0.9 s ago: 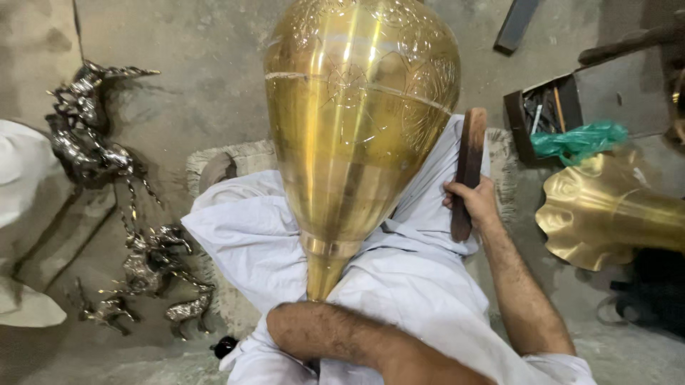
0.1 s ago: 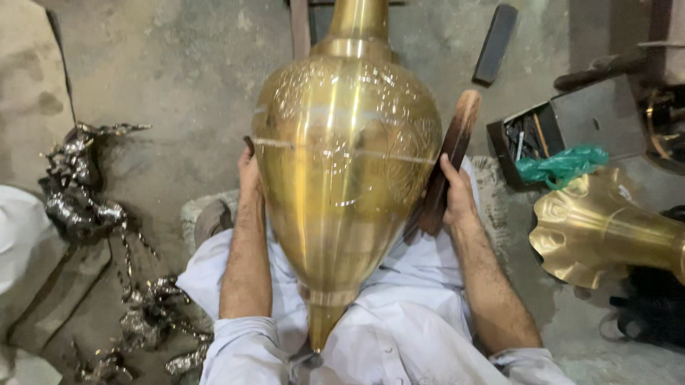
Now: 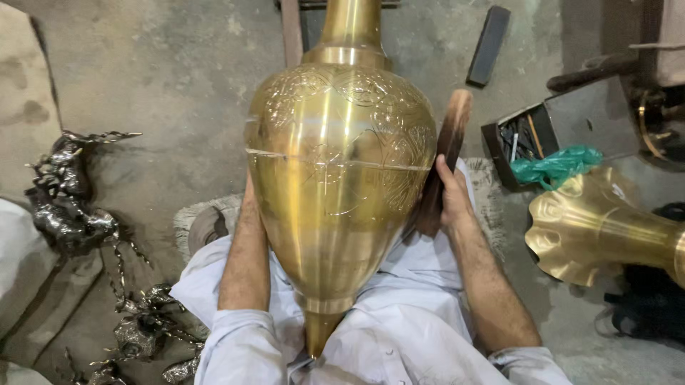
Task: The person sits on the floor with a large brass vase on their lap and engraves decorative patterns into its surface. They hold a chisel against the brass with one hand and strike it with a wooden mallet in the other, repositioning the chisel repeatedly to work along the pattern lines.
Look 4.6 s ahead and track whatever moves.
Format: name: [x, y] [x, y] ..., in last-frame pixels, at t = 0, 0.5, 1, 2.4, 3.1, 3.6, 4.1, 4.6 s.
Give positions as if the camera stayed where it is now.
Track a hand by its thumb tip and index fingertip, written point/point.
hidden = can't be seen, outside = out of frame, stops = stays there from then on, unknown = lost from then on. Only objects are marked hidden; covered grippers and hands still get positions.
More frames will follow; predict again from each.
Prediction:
large engraved brass vase: [339, 176] [338, 182] [335, 184] [341, 196] stops
wooden mallet stick: [445, 160] [439, 157] [442, 164] [438, 201] [490, 173] [501, 167] [453, 166] [506, 156]
small metal chisel: [240, 155] [230, 155] [219, 155] [391, 169] [403, 173] [401, 176] stops
left hand: [266, 124]/[280, 122] [254, 119]/[283, 120] [219, 132]/[221, 123] [377, 187]/[394, 163] [386, 192]/[414, 167] [379, 193]/[413, 169] [380, 194]/[417, 165] [376, 195]/[418, 164]
right hand: [432, 130]/[413, 136] [418, 133]/[404, 137] [419, 151]/[415, 152] [426, 230]/[442, 207] [456, 196]/[478, 178] [445, 192]/[466, 182] [439, 186]/[461, 174] [433, 184]/[456, 170]

